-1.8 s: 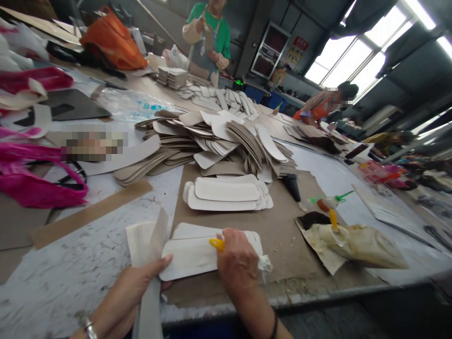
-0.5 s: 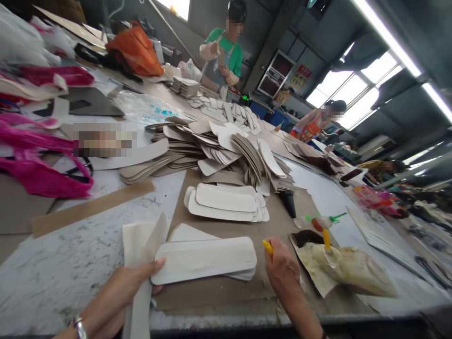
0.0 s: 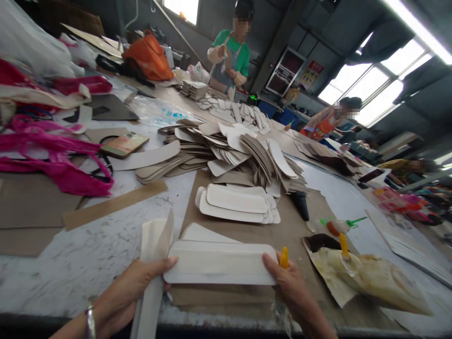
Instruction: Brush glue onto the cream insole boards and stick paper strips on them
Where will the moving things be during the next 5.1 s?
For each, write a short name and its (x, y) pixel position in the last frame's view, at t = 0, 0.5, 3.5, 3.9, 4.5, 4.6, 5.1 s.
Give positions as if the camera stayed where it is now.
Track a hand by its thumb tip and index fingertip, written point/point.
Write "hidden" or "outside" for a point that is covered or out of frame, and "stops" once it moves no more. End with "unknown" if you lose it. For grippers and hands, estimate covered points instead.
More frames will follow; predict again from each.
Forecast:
yellow-handled glue brush: (284, 264) (287, 269) (385, 272) (408, 298) (249, 267) (249, 266) (243, 262)
bundle of paper strips: (153, 268) (157, 271) hidden (185, 249) (176, 263) (176, 264) (170, 264)
cream insole board: (220, 264) (227, 265) (243, 202) stops
left hand: (184, 258)/(181, 264) (183, 255)/(188, 257) unknown
right hand: (263, 254)/(260, 259) (271, 255)/(264, 259) (375, 266)/(375, 272) (383, 279)/(383, 287) (246, 258)/(243, 260) (247, 258)/(243, 259) (243, 253)/(240, 257)

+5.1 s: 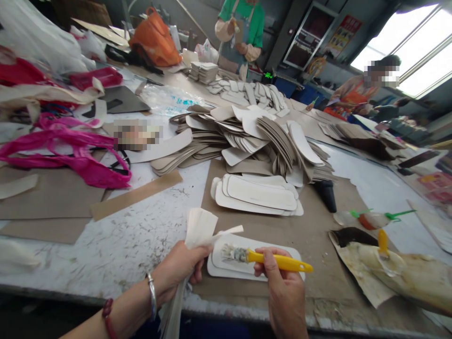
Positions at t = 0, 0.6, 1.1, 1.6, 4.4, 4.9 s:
yellow-handled glue brush: (266, 259) (275, 263) (295, 273) (301, 273) hidden hidden
left hand: (214, 245)/(202, 268) (214, 250)/(203, 268) (214, 252)/(200, 278) (209, 258)/(198, 280) unknown
right hand: (266, 251)/(261, 252) (272, 254)/(270, 257) (289, 263)/(286, 263) (299, 265)/(295, 267) unknown

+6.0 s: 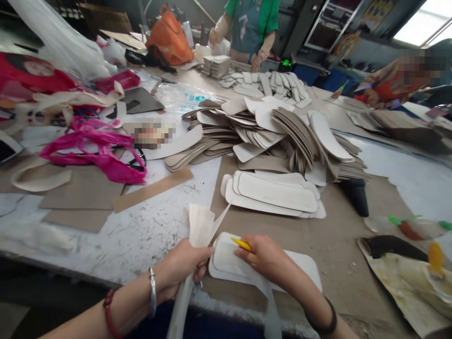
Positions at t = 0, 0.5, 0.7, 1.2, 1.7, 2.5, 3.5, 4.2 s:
yellow-handled glue brush: (244, 246) (239, 246) (257, 258) (313, 269) (317, 264) (346, 289) (322, 288) (330, 291)
bundle of paper strips: (194, 252) (201, 249) (201, 250) (204, 246) (196, 250) (181, 257) (178, 253) (178, 257)
cream insole board: (265, 264) (265, 264) (265, 264) (265, 264) (265, 264) (260, 270) (246, 267) (247, 267)
paper strip: (263, 287) (260, 286) (264, 287) (252, 258) (249, 258) (258, 266) (244, 264) (246, 265)
left hand: (216, 249)/(205, 264) (219, 248)/(214, 257) (216, 248)/(215, 256) (223, 250)/(210, 260) unknown
right hand: (238, 251)/(241, 254) (235, 250)/(237, 250) (256, 263)/(259, 268) (309, 266)/(308, 271) (311, 267)/(311, 269) (317, 269)/(316, 275) (300, 269)/(299, 281) (307, 270)/(293, 262)

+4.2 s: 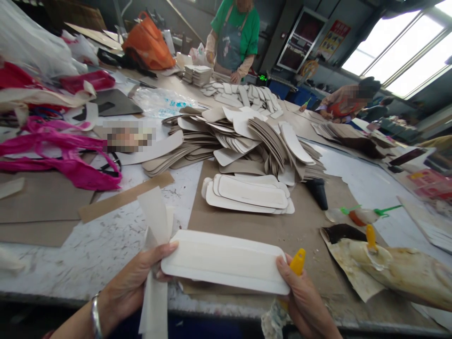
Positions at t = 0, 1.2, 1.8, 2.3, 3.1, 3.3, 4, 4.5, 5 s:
yellow-handled glue brush: (294, 271) (290, 279) (297, 271) (303, 264) (269, 245) (255, 232) (208, 235) (255, 243) (265, 265)
bundle of paper strips: (157, 259) (152, 254) (134, 248) (118, 243) (190, 277) (171, 291) (130, 274) (128, 273) (142, 260)
cream insole board: (226, 262) (225, 264) (210, 249) (198, 237) (152, 226) stops
paper strip: (226, 262) (225, 264) (210, 249) (198, 237) (151, 226) stops
left hand: (182, 247)/(181, 248) (180, 242)/(169, 250) unknown
right hand: (276, 256)/(266, 252) (268, 260)/(268, 271) unknown

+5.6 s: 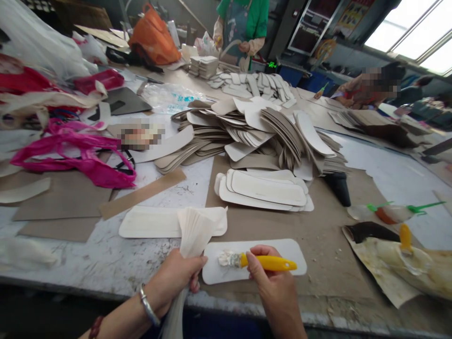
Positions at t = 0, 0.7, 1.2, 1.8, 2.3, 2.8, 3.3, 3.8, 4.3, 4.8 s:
yellow-handled glue brush: (257, 262) (332, 293) (291, 306) (269, 286) (287, 284) (340, 281) (268, 269) (387, 310) (275, 305) (237, 250)
bundle of paper strips: (188, 259) (188, 259) (191, 260) (192, 266) (192, 261) (195, 260) (188, 262) (171, 274) (192, 260) (189, 255)
paper strip: hidden hidden hidden hidden hidden hidden (223, 237) (353, 285) (253, 314) (256, 286)
left hand: (210, 256)/(199, 277) (210, 261)/(200, 289) (215, 266)/(204, 292) (211, 270)/(207, 288) (211, 269)/(206, 289) (212, 266)/(207, 288) (217, 274)/(210, 272) (202, 275)/(201, 267) (208, 269)/(201, 278) (206, 261)/(197, 275)
right hand: (252, 251)/(253, 253) (320, 278)/(318, 274) (282, 294)/(278, 279) (263, 279)/(256, 277) (281, 273)/(274, 271) (339, 273)/(330, 269) (248, 263)/(246, 262) (357, 279)/(358, 271) (251, 296)/(263, 317) (234, 253)/(236, 260)

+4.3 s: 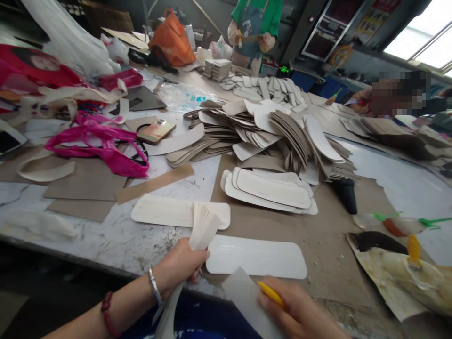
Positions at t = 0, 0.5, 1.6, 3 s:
yellow-handled glue brush: (273, 296) (239, 244) (297, 258) (312, 257)
paper strip: (251, 301) (255, 279) (248, 254) (251, 256)
left hand: (210, 257)/(204, 264) (209, 249)/(200, 261) (214, 249)/(204, 265) (218, 246)/(203, 267)
right hand: (250, 285)/(260, 306) (235, 246)/(237, 253) (292, 255)/(293, 260) (305, 254)/(308, 263)

